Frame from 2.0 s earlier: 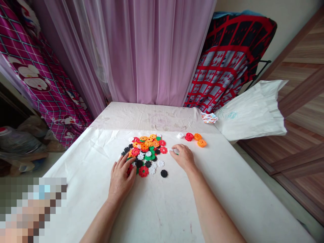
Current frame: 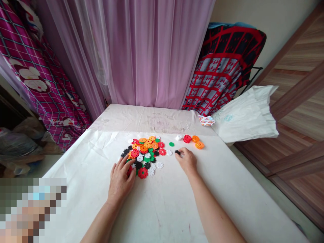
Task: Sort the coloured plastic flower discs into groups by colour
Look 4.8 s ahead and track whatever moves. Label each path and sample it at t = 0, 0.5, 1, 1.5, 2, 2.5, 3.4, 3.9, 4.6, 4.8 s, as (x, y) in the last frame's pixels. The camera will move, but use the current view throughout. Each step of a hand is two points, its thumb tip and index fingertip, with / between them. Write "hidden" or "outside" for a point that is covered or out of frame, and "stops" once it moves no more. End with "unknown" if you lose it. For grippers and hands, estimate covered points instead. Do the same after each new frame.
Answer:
black flower disc: (178, 153) (177, 151) (177, 151) (177, 151) (176, 152) (171, 154) stops
white flower disc: (170, 153) (170, 153) (170, 155) (166, 178) (166, 178) (166, 178) (166, 178) hidden hidden hidden
white flower disc: (160, 165) (160, 165) (160, 165) (160, 165) (160, 165) (160, 165) (170, 174) (166, 177) (156, 183) (154, 184)
left hand: (133, 168)/(135, 160) (133, 168)/(135, 161) (133, 168)/(135, 161) (133, 168)/(135, 161) (133, 168)/(135, 161) (132, 168)/(135, 161) (133, 168)/(135, 161) (133, 169)/(135, 161) (130, 167)/(135, 160) (123, 165)/(128, 157)
right hand: (177, 154)/(178, 152) (183, 151)/(179, 150) (169, 156)/(168, 155) (171, 170)/(170, 168) (176, 153)/(176, 151) (172, 156)/(171, 157) (171, 176)/(170, 172) (169, 181)/(166, 174) (158, 185)/(155, 178) (156, 176)/(155, 172)

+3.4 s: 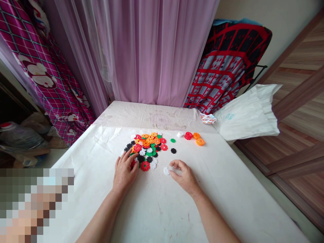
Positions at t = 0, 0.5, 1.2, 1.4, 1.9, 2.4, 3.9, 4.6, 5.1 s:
white flower disc: (171, 167) (167, 170) (157, 175) (156, 176) (156, 176) hidden hidden hidden hidden
white flower disc: (153, 165) (153, 165) (153, 165) (153, 165) (155, 164) (157, 175) (156, 176) (156, 176) hidden
white flower disc: hidden hidden hidden hidden hidden (154, 162) (155, 162) (162, 172) (157, 175)
left hand: (135, 161)/(138, 155) (135, 162)/(138, 155) (133, 160)/(137, 154) (127, 158)/(131, 151) (124, 156)/(128, 151) (125, 157)/(128, 151) (127, 159)/(129, 153) stops
right hand: (171, 170)/(171, 166) (169, 174)/(167, 167) (159, 177)/(157, 171) (157, 169)/(157, 165) (156, 166)/(155, 161) (159, 176)/(157, 170) (156, 165)/(154, 162) (161, 178)/(161, 171) (159, 180)/(157, 171)

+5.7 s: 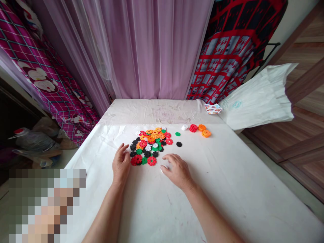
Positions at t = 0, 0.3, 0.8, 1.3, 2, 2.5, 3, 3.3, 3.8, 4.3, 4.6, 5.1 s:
red flower disc: (152, 161) (152, 160) (172, 156) (171, 157) (171, 157) hidden hidden hidden hidden hidden hidden hidden
red flower disc: (169, 142) (169, 142) (169, 142) (170, 141) (172, 157) (184, 156) stops
left hand: (127, 152)/(129, 146) (127, 152)/(129, 146) (129, 152)/(130, 146) (129, 151)/(130, 146) (130, 151)/(131, 146) (130, 151)/(131, 146) (130, 151)/(131, 145) (130, 151)/(131, 145) (124, 153)/(125, 145) (108, 152)/(110, 146) (107, 152)/(110, 146) (110, 150)/(116, 144)
right hand: (163, 166)/(162, 160) (152, 163)/(152, 160) (173, 158)/(172, 157) (169, 143)/(170, 141) (173, 160)/(170, 156) (184, 158)/(182, 156) (210, 151)/(204, 153) (229, 166)/(219, 164) (228, 157)/(218, 155) (233, 173)/(219, 170) (191, 163)/(188, 164) (136, 162)/(139, 160)

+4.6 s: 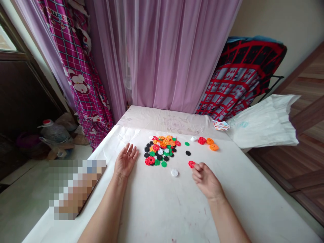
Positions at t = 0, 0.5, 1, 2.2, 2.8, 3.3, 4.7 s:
red flower disc: (151, 160) (150, 160) (188, 155) (193, 164) (193, 164) (194, 164) hidden
red flower disc: (147, 162) (147, 162) (147, 162) (147, 162) (147, 162) (147, 162) (194, 164)
right hand: (202, 167)/(199, 169) (149, 162)/(151, 161) (191, 154)/(189, 154) (192, 166)/(191, 162) (191, 165)/(191, 160) (154, 161)/(154, 159) (194, 165)/(194, 165)

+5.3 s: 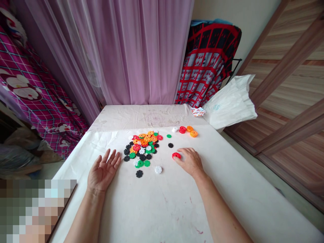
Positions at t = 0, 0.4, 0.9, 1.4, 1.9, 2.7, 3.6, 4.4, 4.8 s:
red flower disc: (160, 138) (160, 137) (165, 134) (178, 153) (176, 156) stops
black flower disc: (156, 146) (156, 146) (156, 146) (156, 146) (156, 146) (156, 146) (175, 140) (171, 144) (171, 144)
right hand: (176, 155)/(176, 152) (161, 139)/(158, 135) (168, 134)/(166, 135) (180, 151)/(180, 151) (178, 154)/(178, 152) (172, 152)/(171, 146) (176, 142)/(174, 141) (171, 146)/(169, 144) (170, 145)/(169, 143)

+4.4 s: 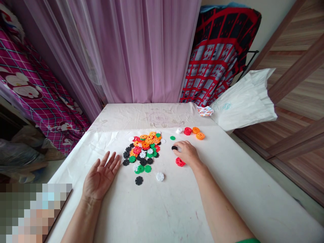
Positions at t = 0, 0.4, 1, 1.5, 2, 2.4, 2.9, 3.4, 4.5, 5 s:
white flower disc: (160, 177) (160, 177) (160, 177) (160, 177) (160, 177) (160, 177) (160, 177) (160, 167) stops
black flower disc: (139, 180) (139, 180) (139, 180) (175, 148) (174, 148) (174, 148) (174, 149) (174, 149) (174, 149) hidden
black flower disc: (150, 161) (150, 161) (150, 161) (150, 161) (150, 161) (150, 161) (150, 161) (150, 161) (175, 143) (175, 147)
right hand: (175, 149)/(173, 147) (174, 149)/(172, 146) (140, 182)/(139, 178) (177, 149)/(176, 148) (175, 149)/(174, 148) (175, 150)/(174, 147) (165, 170)/(162, 162) (161, 172)/(157, 168) (174, 147)/(173, 144) (175, 148)/(175, 147)

